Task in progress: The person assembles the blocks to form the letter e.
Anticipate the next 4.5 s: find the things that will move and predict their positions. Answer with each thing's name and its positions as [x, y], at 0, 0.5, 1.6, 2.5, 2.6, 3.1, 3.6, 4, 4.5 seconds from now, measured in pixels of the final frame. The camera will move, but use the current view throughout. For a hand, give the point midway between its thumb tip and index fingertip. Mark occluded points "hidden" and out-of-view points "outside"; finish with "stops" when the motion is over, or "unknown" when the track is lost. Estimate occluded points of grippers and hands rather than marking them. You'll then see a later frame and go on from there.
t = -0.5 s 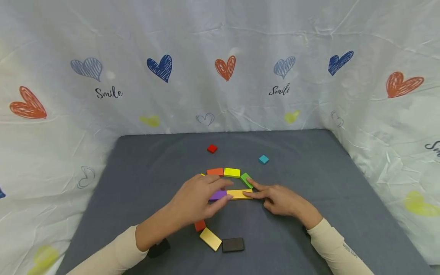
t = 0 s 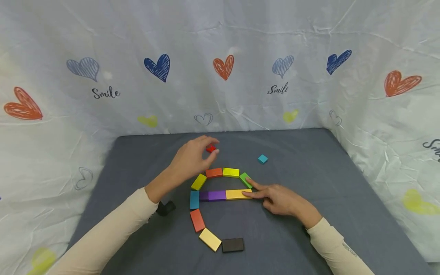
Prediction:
small red square block: [211, 148] [211, 148] [211, 148] [225, 177] [231, 187] [253, 233] [252, 243] stops
left hand: [217, 149] [212, 146] [210, 150] [228, 180] [232, 189] [255, 238] [254, 248] [253, 247] [256, 228]

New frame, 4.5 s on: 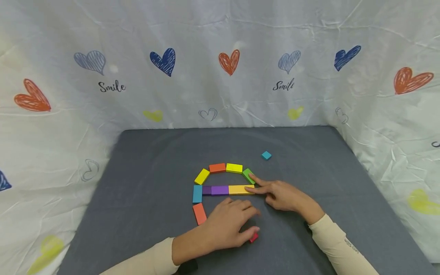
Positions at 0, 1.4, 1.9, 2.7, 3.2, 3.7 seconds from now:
small light blue square block: [267, 155] [267, 155] [268, 156] [255, 149] [244, 160] [252, 203]
left hand: [258, 223] [262, 157] [269, 156] [256, 151] [245, 164] [255, 204]

